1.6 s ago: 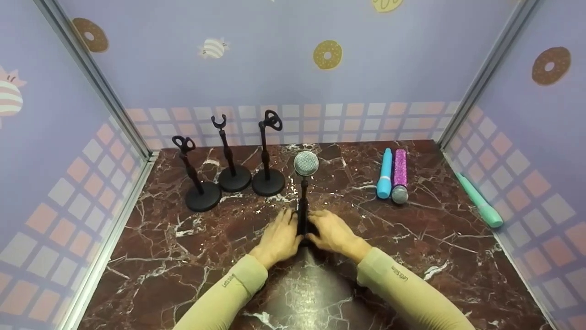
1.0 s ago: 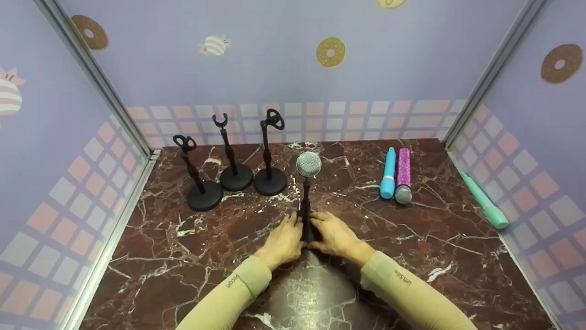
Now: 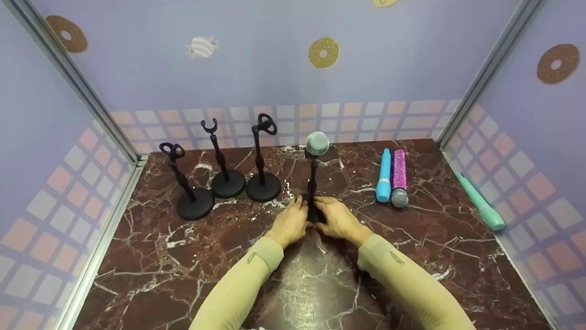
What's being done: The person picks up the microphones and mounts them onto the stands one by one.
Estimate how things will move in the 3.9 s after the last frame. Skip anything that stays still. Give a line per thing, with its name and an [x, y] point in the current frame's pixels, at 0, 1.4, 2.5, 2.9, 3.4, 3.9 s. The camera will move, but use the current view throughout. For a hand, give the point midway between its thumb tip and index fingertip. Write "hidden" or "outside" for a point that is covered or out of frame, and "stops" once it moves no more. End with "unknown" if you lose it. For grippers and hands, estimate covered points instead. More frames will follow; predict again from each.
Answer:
black stand with silver-headed microphone: [313, 174] [310, 143] stops
left hand: [306, 208] [303, 176] [302, 176] [304, 177] [278, 184] [256, 187]
right hand: [310, 209] [308, 174] [311, 174] [315, 178] [338, 179] [385, 189]

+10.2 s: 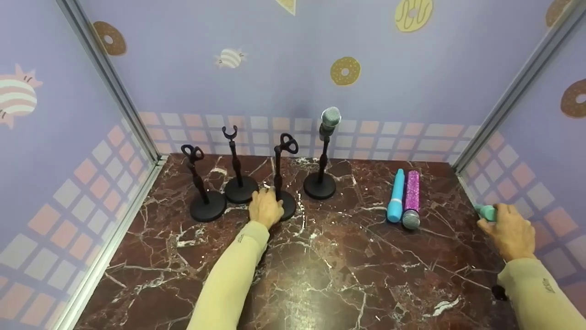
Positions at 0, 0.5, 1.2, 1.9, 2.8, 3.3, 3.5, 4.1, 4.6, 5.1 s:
black microphone stand with ring clip: [278, 179] [281, 181] [285, 185] [292, 190] [292, 190] [294, 193] [294, 195] [299, 205] [305, 214] [309, 219]
mint green microphone: [489, 214] [480, 215] [454, 202] [401, 202] [352, 235] [350, 237] [348, 240] [351, 241] [347, 214] [345, 169]
left hand: [276, 191] [278, 194] [281, 199] [287, 207] [288, 208] [289, 213] [290, 217] [294, 227] [298, 234] [302, 232]
right hand: [484, 211] [472, 211] [449, 203] [398, 200] [341, 251] [337, 257] [342, 244] [345, 239] [344, 209] [336, 167]

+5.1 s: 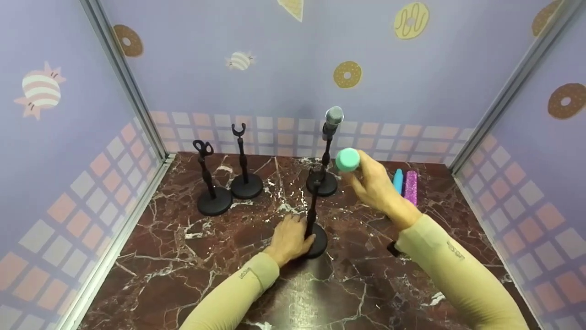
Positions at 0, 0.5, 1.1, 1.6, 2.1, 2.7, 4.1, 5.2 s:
mint green microphone: [348, 163] [326, 156] [323, 163] stops
left hand: [305, 226] [306, 227] [306, 227] [313, 205] [316, 194] stops
right hand: [339, 161] [319, 155] [309, 170] [310, 169] [313, 170] [318, 164] [315, 168] [318, 172]

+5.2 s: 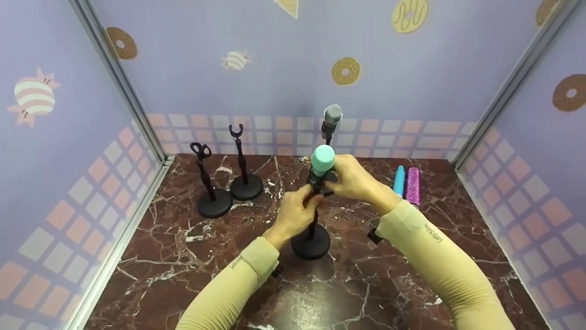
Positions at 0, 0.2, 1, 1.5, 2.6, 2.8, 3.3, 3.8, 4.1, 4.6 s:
mint green microphone: [321, 161] [321, 161] [324, 161] [324, 161] [323, 165] [323, 168] [321, 175] [320, 185] stops
left hand: [317, 195] [315, 198] [315, 198] [317, 209] [317, 211] [316, 211] [314, 212] stops
right hand: [317, 173] [319, 174] [310, 224] [307, 238] stops

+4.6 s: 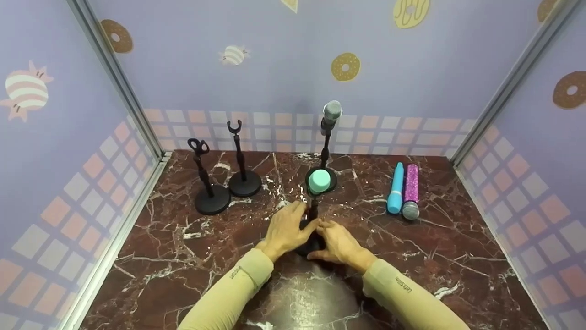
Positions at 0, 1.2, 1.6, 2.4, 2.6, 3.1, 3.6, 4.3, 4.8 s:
left hand: [310, 213] [309, 212] [310, 213] [313, 209] [313, 208] [311, 210] [313, 206] [314, 202] [314, 200]
right hand: [307, 239] [307, 236] [306, 239] [307, 237] [306, 238] [305, 236] [305, 237] [311, 212] [308, 211]

